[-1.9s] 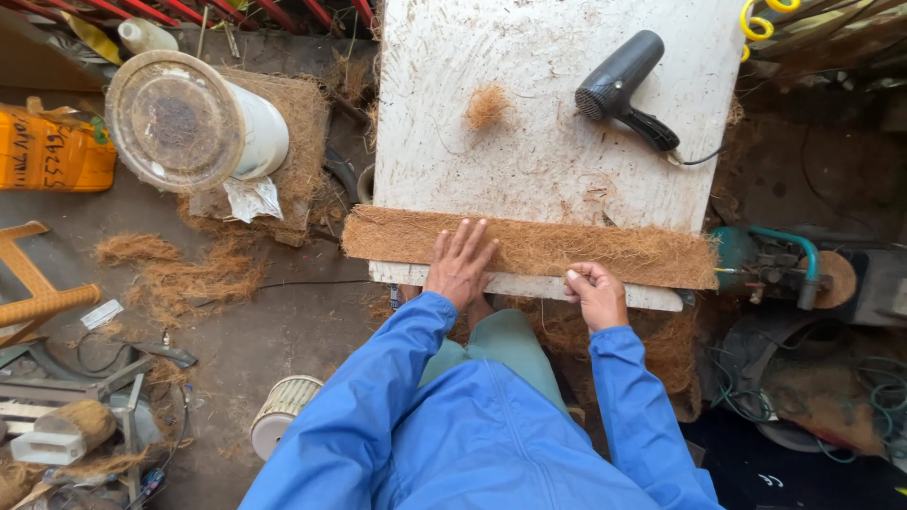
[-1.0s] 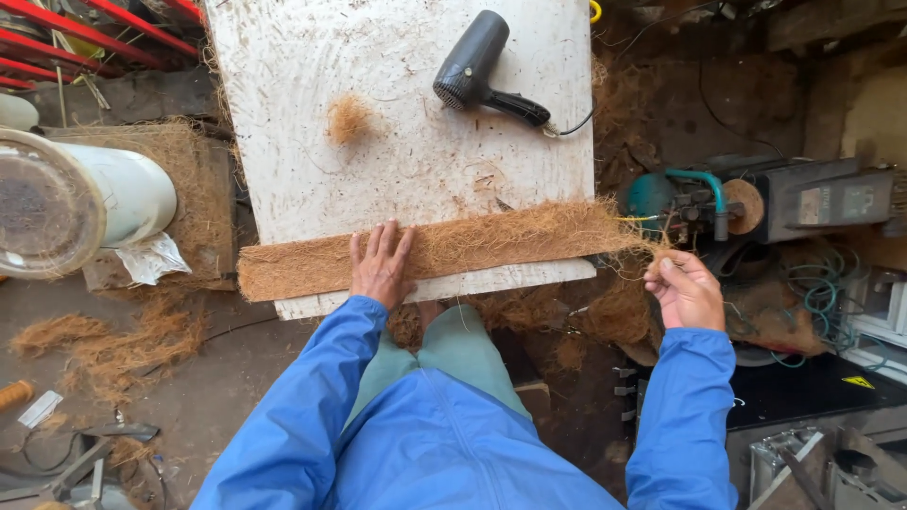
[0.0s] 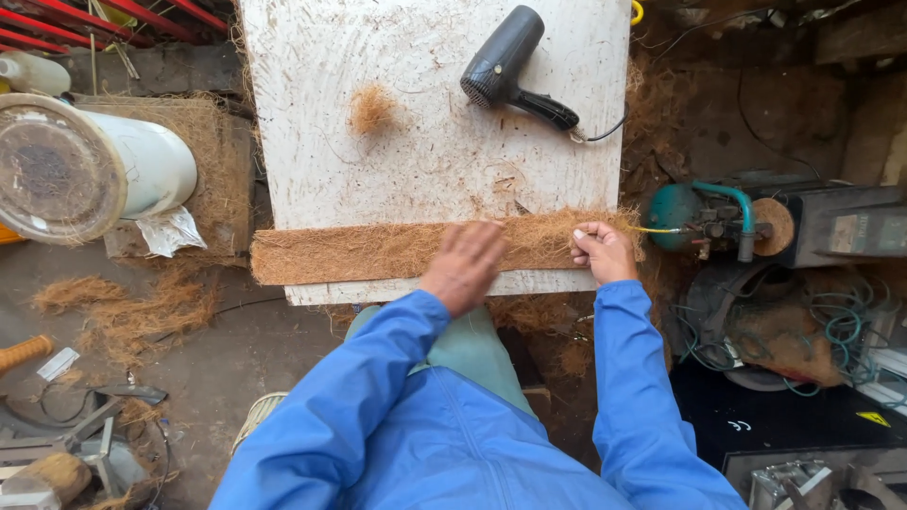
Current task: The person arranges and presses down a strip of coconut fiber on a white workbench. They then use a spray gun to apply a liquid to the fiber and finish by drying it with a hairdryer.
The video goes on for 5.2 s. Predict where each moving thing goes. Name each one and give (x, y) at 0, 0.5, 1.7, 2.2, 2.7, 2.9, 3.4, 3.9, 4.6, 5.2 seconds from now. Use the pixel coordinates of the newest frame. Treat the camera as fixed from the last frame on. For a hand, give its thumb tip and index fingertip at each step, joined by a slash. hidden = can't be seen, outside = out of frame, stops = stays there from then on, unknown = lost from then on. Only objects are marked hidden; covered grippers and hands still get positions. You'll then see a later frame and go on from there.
left hand: (497, 267)/(509, 241) (533, 277)/(541, 234) (567, 233)/(576, 213) (568, 238)/(571, 197) (569, 239)/(572, 194) (568, 234)/(573, 191) (580, 233)/(572, 183) (581, 235)/(573, 182) (587, 238)/(577, 209) (422, 282)/(403, 267)
right hand: (575, 233)/(577, 226) (639, 233)/(644, 228) (645, 221)/(647, 214) (600, 225)/(599, 220) (596, 226)/(596, 223) (597, 225)/(596, 224) (603, 226)/(597, 227) (598, 224)/(595, 221) (617, 225)/(616, 213) (628, 233)/(637, 219)

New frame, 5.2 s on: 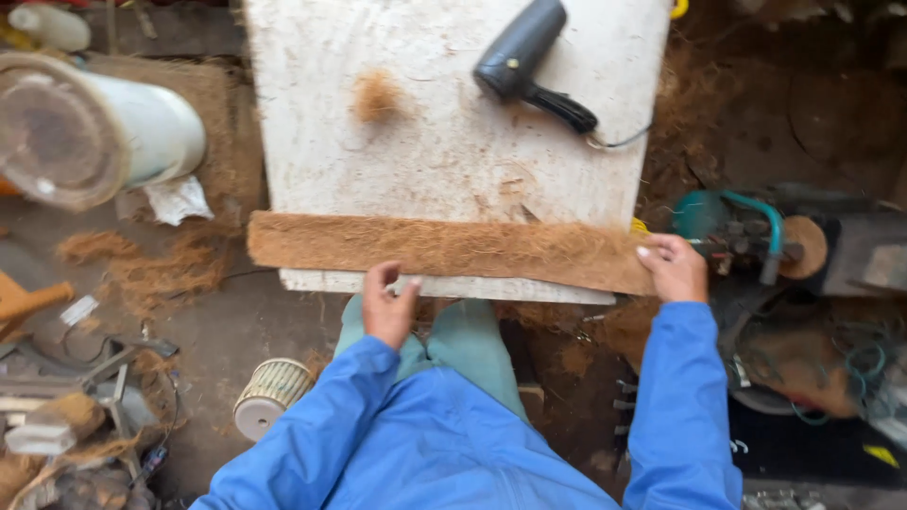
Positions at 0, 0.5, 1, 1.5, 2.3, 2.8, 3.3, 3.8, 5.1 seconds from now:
long brown coconut fiber strip: (456, 249) (465, 250) (433, 243) (418, 239) (434, 245) (389, 218) (400, 213) (400, 210) (318, 169)
black hairdryer: (520, 55) (520, 55) (520, 55) (520, 55) (553, 148) (583, 174) stops
left hand: (417, 281)/(398, 263) (275, 261)/(244, 264) (238, 238)/(227, 232) (269, 247)/(262, 242) (331, 250)/(325, 247) (281, 227)/(284, 232) (296, 223)/(292, 241) (295, 216)/(284, 232) (152, 208)/(152, 153)
right hand: (640, 248)/(651, 233) (655, 270)/(662, 262) (629, 273)/(652, 262) (579, 173)/(602, 132) (622, 180)/(601, 152) (664, 261)/(657, 260) (617, 283)/(627, 273) (621, 286)/(631, 275) (524, 265)/(504, 254)

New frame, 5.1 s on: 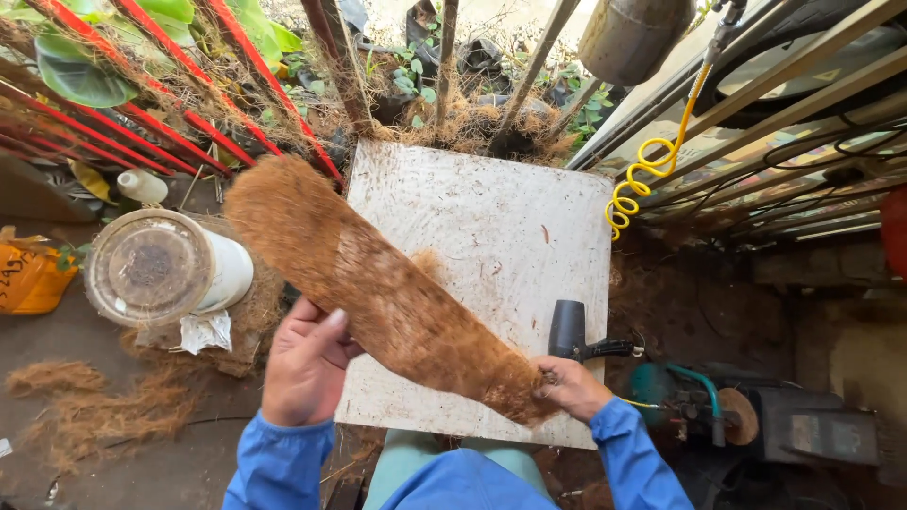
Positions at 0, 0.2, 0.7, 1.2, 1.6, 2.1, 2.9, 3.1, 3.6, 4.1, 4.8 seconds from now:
long brown coconut fiber strip: (397, 307) (382, 267) (424, 195) (456, 206) (456, 206) (456, 206) (456, 206) (456, 206) (445, 213) (441, 210) (435, 194)
metal spray gun with canister: (652, 31) (652, 31) (652, 31) (652, 31) outside outside (648, 187) (641, 226) (625, 252) (595, 236) (534, 223)
left hand: (342, 314)/(346, 283) (296, 259)/(294, 234) (341, 199)/(335, 194) (361, 285)/(354, 279) (434, 313)/(428, 303) (449, 281)/(445, 266) unknown
right hand: (535, 391)/(519, 382) (567, 353)/(549, 335) (555, 210)/(544, 189) (745, 81)/(759, 65) outside outside (675, 181)/(674, 169) (662, 229)/(663, 214) (622, 246)/(627, 239) (585, 232)/(589, 223) (521, 224)/(526, 211)

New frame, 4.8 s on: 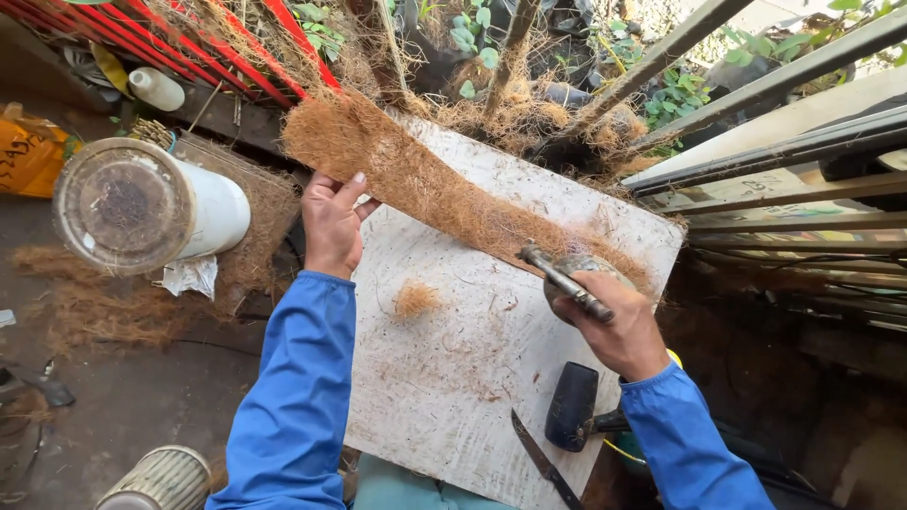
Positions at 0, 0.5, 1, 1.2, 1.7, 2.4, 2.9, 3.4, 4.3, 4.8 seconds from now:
long brown coconut fiber strip: (461, 207) (460, 207) (459, 208) (458, 208) (457, 211) (471, 219) (473, 220) (480, 225) (504, 229) (476, 219)
metal spray gun with canister: (570, 280) (566, 283) (624, 304) (651, 311) (659, 318) (546, 285) (552, 275) (562, 275) (572, 299) (635, 317)
left hand: (364, 175)/(352, 159) (359, 177)/(344, 160) (348, 176)/(335, 160) (349, 177)/(337, 161) (349, 182)/(337, 166) (375, 191)/(364, 173) (415, 216)/(417, 202) (428, 219)/(437, 202) (413, 219)/(415, 202) (350, 197)/(348, 178)
right hand: (552, 302)/(562, 286) (542, 298)/(555, 287) (607, 312)/(620, 307) (632, 323)/(645, 319) (647, 326)/(658, 319) (531, 304)/(538, 289) (546, 294)/(553, 280) (554, 294)/(564, 277) (558, 325)/(569, 302) (622, 334)/(631, 327)

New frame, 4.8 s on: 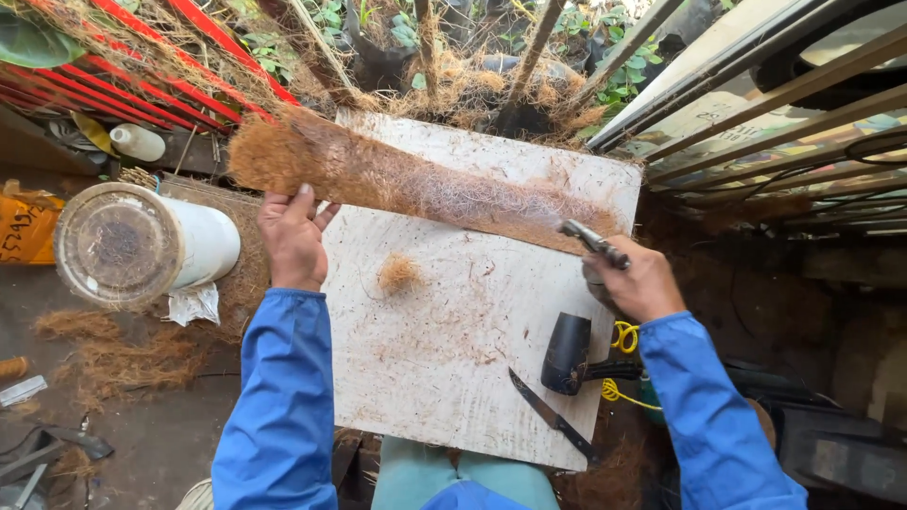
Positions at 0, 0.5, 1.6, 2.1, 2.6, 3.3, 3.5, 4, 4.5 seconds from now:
long brown coconut fiber strip: (432, 191) (445, 198) (451, 196) (451, 196) (451, 196) (451, 196) (448, 198) (424, 192) (445, 195)
black hairdryer: (568, 357) (568, 357) (568, 357) (568, 357) (568, 357) (574, 362) (582, 359) (523, 252) (616, 317)
metal spray gun with canister: (598, 255) (693, 282) outside outside (687, 3) stops
left hand: (305, 187)/(300, 170) (287, 185)/(248, 178) (596, 223)/(607, 178) outside (467, 276)/(457, 251) (325, 201)/(287, 195) (309, 182)/(267, 194) (307, 156)/(307, 164) (380, 200)/(383, 165)
right hand: (583, 270)/(591, 262) (690, 270)/(698, 271) outside outside (714, 220)/(714, 205) (613, 411)/(614, 382) (587, 412)/(600, 395) (506, 318)/(508, 311) (589, 391)/(579, 379)

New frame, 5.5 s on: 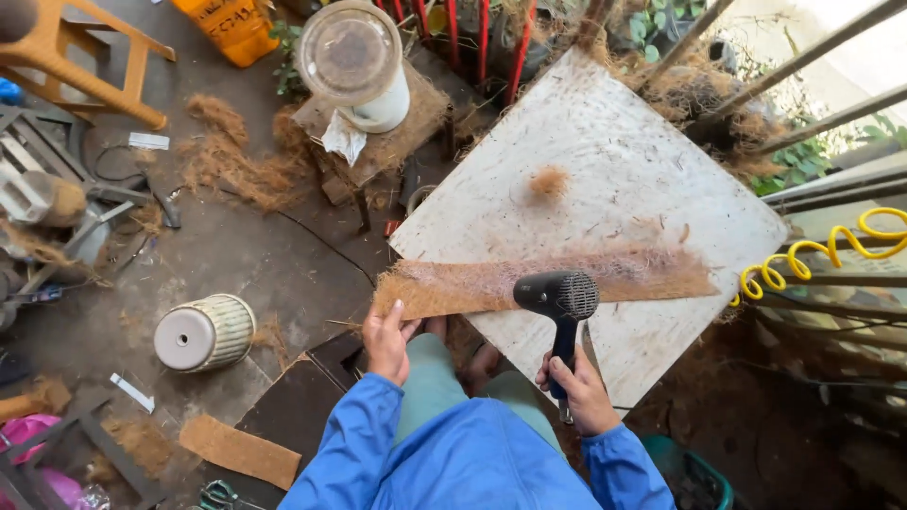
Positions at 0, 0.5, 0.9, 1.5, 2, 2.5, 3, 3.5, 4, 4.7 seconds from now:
long brown coconut fiber strip: (546, 282) (533, 286) (536, 284) (530, 283) (526, 259) (528, 240) (505, 250) (503, 249) stops
black hairdryer: (558, 299) (486, 298) (447, 297) (539, 288) (525, 283) (562, 280) (518, 256) (532, 254) (514, 247) (503, 246)
left hand: (399, 302)/(396, 288) (385, 312)/(363, 260) (394, 284)/(389, 275) (389, 288)/(392, 277) (394, 251)/(398, 242) (380, 219)/(381, 208) (356, 244)/(356, 230) (355, 245)/(356, 232) (356, 241)/(358, 228) (354, 236)/(356, 222)
right hand: (553, 356)/(547, 358) (484, 357)/(486, 354) (453, 355)/(456, 353) (524, 338)/(525, 343) (515, 337)/(512, 340) (538, 326)/(536, 329) (506, 306)/(505, 311) (510, 299)/(509, 308) (498, 293)/(500, 301) (493, 293)/(495, 301)

